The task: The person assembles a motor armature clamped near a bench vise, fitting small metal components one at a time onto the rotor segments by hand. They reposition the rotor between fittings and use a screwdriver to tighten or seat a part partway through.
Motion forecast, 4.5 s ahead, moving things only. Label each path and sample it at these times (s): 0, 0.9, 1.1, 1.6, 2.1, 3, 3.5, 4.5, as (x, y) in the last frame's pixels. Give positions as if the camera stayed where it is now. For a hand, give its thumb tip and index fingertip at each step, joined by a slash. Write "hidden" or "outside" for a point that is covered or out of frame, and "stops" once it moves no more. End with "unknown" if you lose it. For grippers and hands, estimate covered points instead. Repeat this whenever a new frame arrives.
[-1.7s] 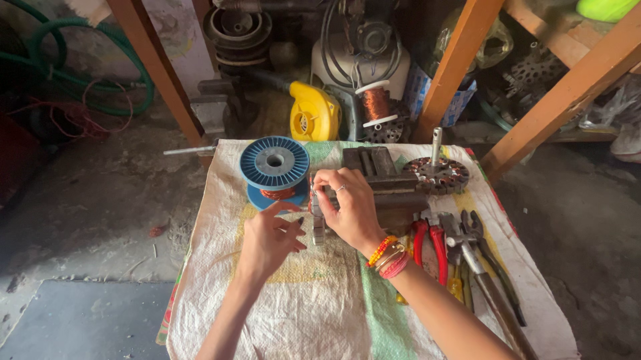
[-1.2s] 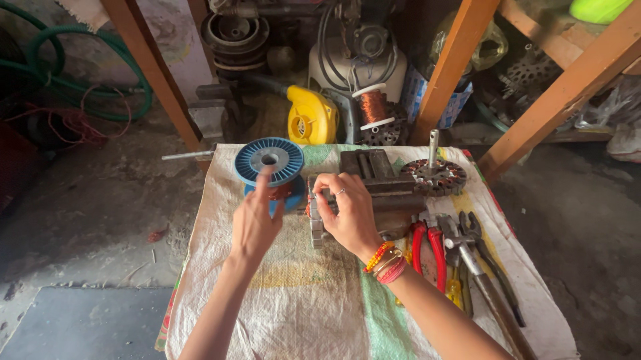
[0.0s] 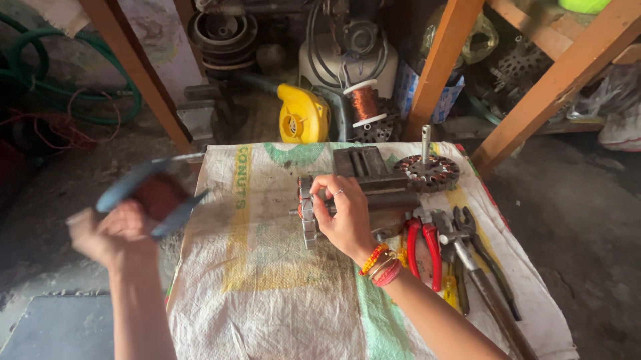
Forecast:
blue spool of copper wire: (153, 196) (167, 270) hidden hidden hidden hidden hidden hidden
thin copper wire strand: hidden (280, 200) (282, 195) (289, 181) hidden hidden (306, 190) (296, 205)
left hand: (75, 207)/(100, 199) (254, 206)/(255, 203) (274, 187)/(274, 184) (273, 195)/(271, 188) (107, 216)/(107, 215) (239, 202)/(204, 167) (302, 205)/(305, 188) (289, 212)/(294, 200)
right hand: (316, 197)/(317, 190) (321, 197)/(315, 188) (301, 211)/(290, 169) (301, 173)/(294, 146) (334, 181)/(336, 170) (335, 183)/(325, 175) (316, 184)/(309, 182) (337, 213)/(328, 209)

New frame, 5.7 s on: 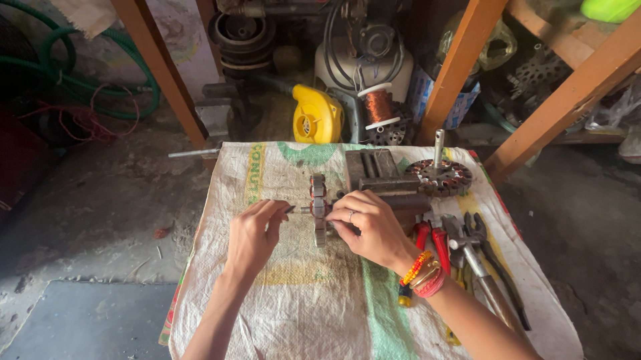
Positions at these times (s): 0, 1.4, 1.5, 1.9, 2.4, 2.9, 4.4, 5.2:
thin copper wire strand: (298, 209) (272, 213) (270, 211) (262, 240) hidden hidden (266, 198) (261, 231)
left hand: (280, 210)/(286, 205) (313, 185)/(318, 175) (308, 188)/(315, 178) (303, 211)/(309, 197) (301, 226)/(305, 216) (292, 209)/(295, 208) (302, 178)/(306, 170) (303, 216)/(304, 207)
right hand: (337, 224)/(333, 220) (326, 190)/(325, 185) (327, 192)/(327, 187) (334, 199)/(334, 197) (333, 213)/(333, 209) (332, 219)/(331, 214) (311, 196)/(315, 186) (331, 191)/(330, 186)

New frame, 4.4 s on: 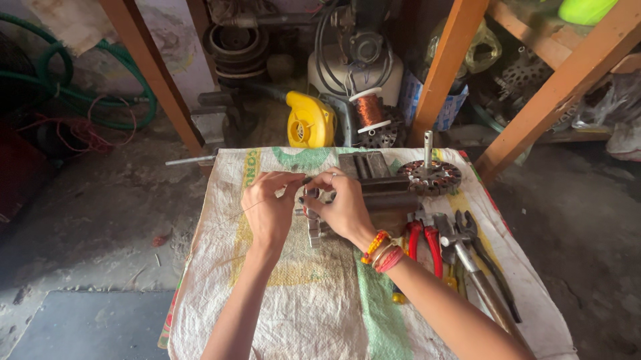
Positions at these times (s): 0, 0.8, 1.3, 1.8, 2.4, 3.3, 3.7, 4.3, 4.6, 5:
thin copper wire strand: (262, 202) (258, 235) (248, 249) (253, 253) hidden hidden hidden hidden hidden hidden
left hand: (297, 181)/(301, 173) (300, 220)/(301, 210) (299, 225)/(303, 215) (299, 223)/(302, 212) (303, 226)/(302, 207) (304, 229)/(310, 212) (301, 228)/(304, 205) (286, 226)/(299, 203) (280, 221)/(288, 214) (293, 192)/(298, 187)
right hand: (306, 199)/(311, 189) (326, 194)/(325, 189) (330, 202)/(329, 197) (333, 207)/(329, 203) (328, 203)/(324, 199) (326, 203)/(322, 198) (327, 204)/(323, 201) (331, 219)/(327, 213) (329, 224)/(327, 218) (336, 211)/(332, 205)

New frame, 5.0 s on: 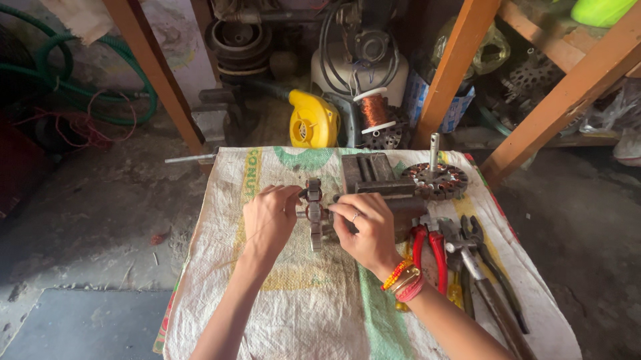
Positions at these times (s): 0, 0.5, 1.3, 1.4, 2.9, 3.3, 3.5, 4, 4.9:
left hand: (294, 192)/(300, 187) (308, 192)/(312, 181) (306, 223)/(307, 218) (307, 226)/(308, 221) (301, 213)/(301, 206) (300, 214)/(301, 207) (301, 211)/(300, 204) (327, 245)/(306, 201) (327, 241)/(303, 193)
right hand: (338, 213)/(334, 207) (313, 199)/(311, 184) (322, 197)/(324, 193) (325, 201)/(328, 197) (384, 187)/(383, 183) (432, 206)/(422, 198) (433, 194)/(420, 193) (399, 195)/(399, 179) (402, 197)/(402, 182)

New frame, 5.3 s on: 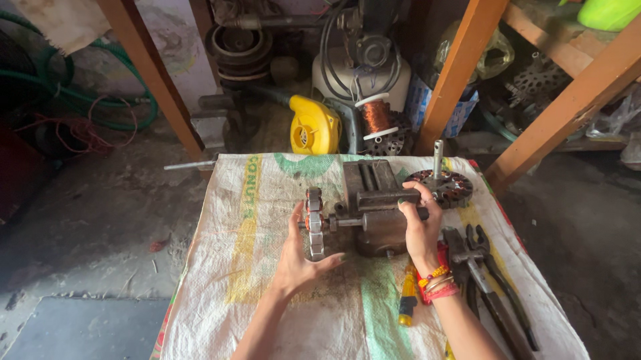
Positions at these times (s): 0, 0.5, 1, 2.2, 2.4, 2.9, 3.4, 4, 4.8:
left hand: (340, 260)/(298, 202) (296, 216)/(295, 204) (315, 190)/(312, 184) (295, 206)/(301, 213) (287, 214)/(296, 226) (307, 235)/(310, 240) (297, 229)/(300, 224) (304, 226)/(305, 222) (299, 197)/(293, 201)
right hand: (404, 203)/(403, 188) (381, 205)/(382, 186) (318, 201)/(316, 186) (329, 211)/(332, 208) (332, 220)/(336, 215) (337, 228)/(339, 223) (337, 230)/(340, 227) (335, 235)/(337, 230) (307, 211)/(308, 196)

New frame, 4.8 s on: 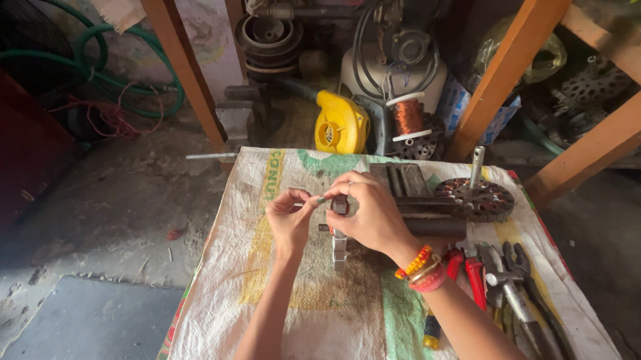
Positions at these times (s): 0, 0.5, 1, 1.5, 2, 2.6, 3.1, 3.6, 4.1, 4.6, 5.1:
thin copper wire strand: (322, 199) (321, 197) (320, 181) (318, 164) (317, 145) hidden hidden hidden hidden hidden hidden
left hand: (318, 197)/(312, 200) (318, 194)/(312, 199) (283, 184)/(289, 186) (280, 183)/(283, 171) (334, 212)/(334, 190) (334, 209)/(336, 202) (332, 210)/(330, 206) (329, 209)/(327, 207) (319, 206)/(324, 207) (322, 225)/(332, 225) (322, 240)/(328, 239)
right hand: (327, 212)/(329, 196) (324, 205)/(328, 195) (333, 182)/(334, 181) (372, 132)/(376, 128) (354, 147)/(348, 145) (345, 177)/(343, 140) (332, 217)/(322, 182) (333, 218)/(330, 210) (337, 207)/(333, 179) (350, 210)/(343, 189) (357, 220)/(354, 207)

